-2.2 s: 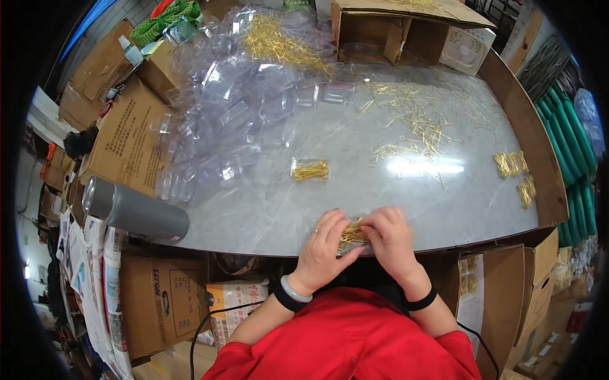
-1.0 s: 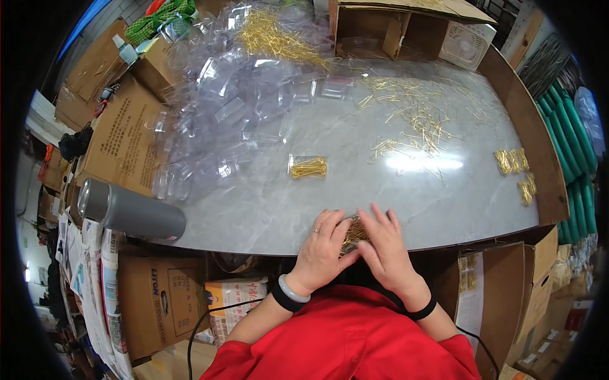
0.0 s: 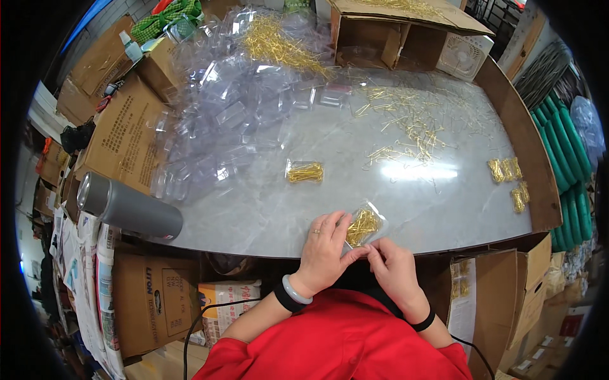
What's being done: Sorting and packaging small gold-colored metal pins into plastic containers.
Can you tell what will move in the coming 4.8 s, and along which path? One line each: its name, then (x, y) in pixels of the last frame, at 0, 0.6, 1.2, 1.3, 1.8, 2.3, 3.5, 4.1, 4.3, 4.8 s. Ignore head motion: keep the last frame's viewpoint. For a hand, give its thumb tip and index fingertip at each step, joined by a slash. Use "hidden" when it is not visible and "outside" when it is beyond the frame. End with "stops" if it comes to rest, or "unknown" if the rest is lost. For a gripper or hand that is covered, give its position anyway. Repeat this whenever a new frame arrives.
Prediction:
left hand: (361, 247)/(347, 215) (364, 248)/(357, 216) (363, 250)/(358, 218) (363, 250)/(358, 217) (364, 251)/(359, 215) (357, 247)/(358, 216) (340, 235)/(334, 231) (338, 233)/(325, 237) (341, 230)/(323, 236) (352, 236)/(348, 209)
right hand: (370, 244)/(375, 246) (386, 222)/(384, 207) (374, 212)/(372, 203) (373, 210)/(373, 204) (374, 212)/(374, 207) (377, 226)/(381, 209) (351, 245)/(362, 213) (346, 246)/(358, 214) (348, 247)/(357, 214) (374, 221)/(378, 201)

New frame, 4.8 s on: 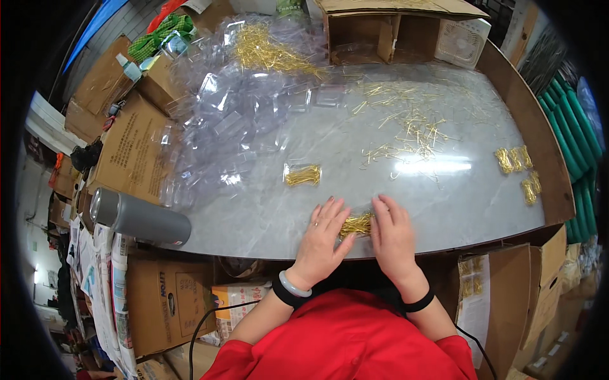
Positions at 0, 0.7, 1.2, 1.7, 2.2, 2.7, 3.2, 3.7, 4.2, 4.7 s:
clear plastic tray of gold pins: (356, 225) (436, 212) (518, 199) stops
bunch of loose gold pins: hidden hidden hidden (403, 156) (405, 178) (404, 179) (392, 186) (370, 204) (370, 220) (370, 220)
right hand: (374, 220)/(377, 200) (454, 214)/(458, 203) (524, 214)/(527, 211) (431, 153)/(432, 133) (388, 231)/(397, 192) (378, 213)/(393, 182) (373, 212)/(377, 192) (366, 224)/(366, 202) (391, 207)/(374, 196) (367, 198)/(366, 172)

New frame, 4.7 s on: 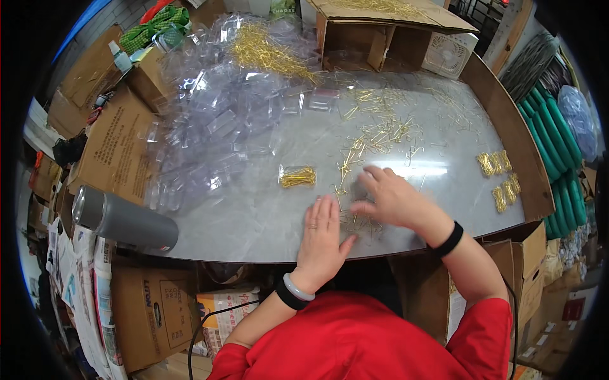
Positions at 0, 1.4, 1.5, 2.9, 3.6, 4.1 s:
bunch of loose gold pins: (362, 220) (363, 222) (363, 222) (364, 226) (341, 227) (336, 232)
left hand: (352, 236)/(335, 202) (354, 240)/(356, 215) (354, 240)/(356, 216) (351, 240)/(354, 214) (336, 235)/(338, 207) (317, 251)/(328, 214)
right hand: (362, 200)/(361, 175) (372, 227)/(373, 208) (373, 223)/(374, 206) (369, 233)/(366, 215) (349, 241)/(344, 217) (346, 248)/(345, 216)

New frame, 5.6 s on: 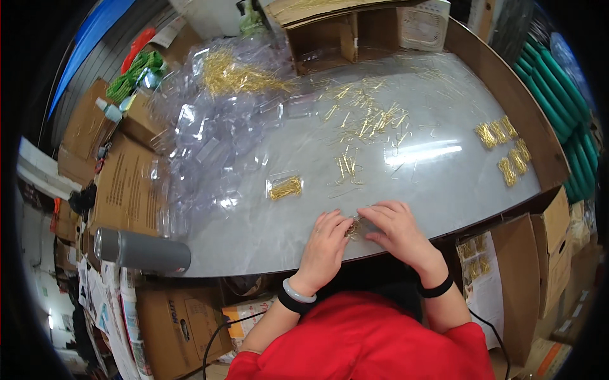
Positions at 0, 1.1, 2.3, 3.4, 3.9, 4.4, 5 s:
bunch of loose gold pins: (353, 228) (345, 229) (345, 229) (363, 226) (360, 230) (360, 228) (343, 237)
left hand: (345, 240)/(350, 219) (348, 245)/(338, 213) (328, 241)/(323, 224) (360, 243)/(356, 216) (352, 239)/(353, 220) (348, 240)/(351, 212) (329, 259)/(318, 237)
right hand: (372, 236)/(362, 210) (357, 231)/(355, 207) (350, 241)/(349, 211) (381, 237)/(376, 216) (367, 243)/(371, 211) (367, 259)/(361, 247) (355, 248)/(347, 226)

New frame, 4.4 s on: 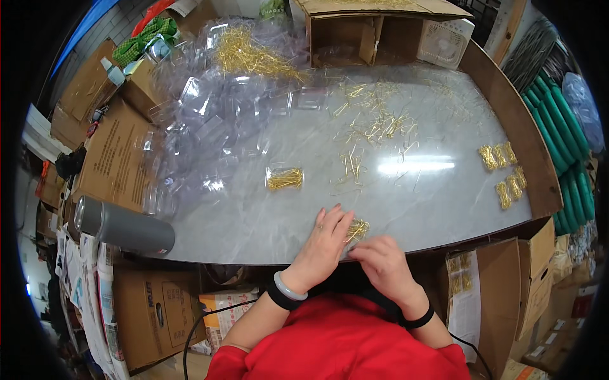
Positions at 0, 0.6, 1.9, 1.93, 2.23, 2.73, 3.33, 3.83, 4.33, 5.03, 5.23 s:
bunch of loose gold pins: (356, 230) (338, 236) (352, 229) (355, 229) (359, 233) (360, 234) (359, 232) (358, 232) (358, 238) (348, 234) (346, 233)
left hand: (342, 240)/(350, 212) (321, 257)/(313, 234) (346, 246)/(350, 212) (348, 246)/(352, 212) (354, 248)/(358, 215) (348, 246)/(354, 219) (343, 248)/(350, 210) (343, 245)/(348, 211) (339, 243)/(349, 210) (335, 238)/(342, 206) (336, 240)/(342, 206)
right hand: (360, 261)/(356, 248) (348, 249)/(344, 226) (360, 242)/(361, 220) (361, 239)/(365, 216) (368, 247)/(368, 227) (367, 246)/(369, 212) (368, 243)/(370, 212) (366, 239)/(371, 206) (363, 251)/(352, 225) (351, 243)/(345, 224) (352, 243)/(346, 222)

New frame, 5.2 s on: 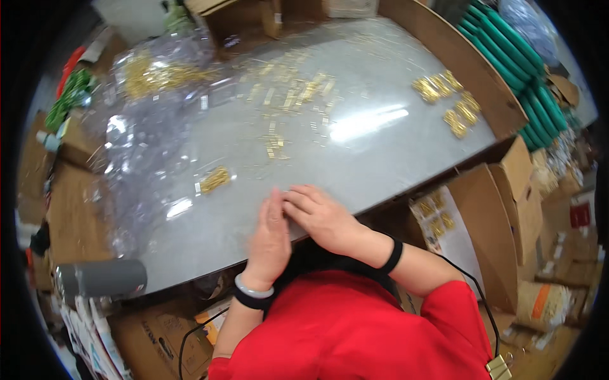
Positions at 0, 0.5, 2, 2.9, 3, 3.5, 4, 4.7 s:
clear plastic tray of gold pins: (214, 180) (214, 180) (283, 273) (272, 227) (271, 226) (274, 225) (281, 220) (280, 219)
left hand: (283, 222)/(273, 187) (193, 204)/(197, 201) (278, 278)/(278, 279) (276, 238)/(258, 210) (275, 237)/(257, 210) (275, 238)/(264, 215) (277, 235)/(268, 210) (279, 235)/(271, 211)
right hand: (299, 221)/(285, 201) (304, 210)/(289, 201) (304, 266)/(287, 257) (292, 228)/(285, 206) (296, 231)/(286, 209) (294, 216)/(286, 193) (292, 205)/(292, 196) (293, 211)/(290, 200)

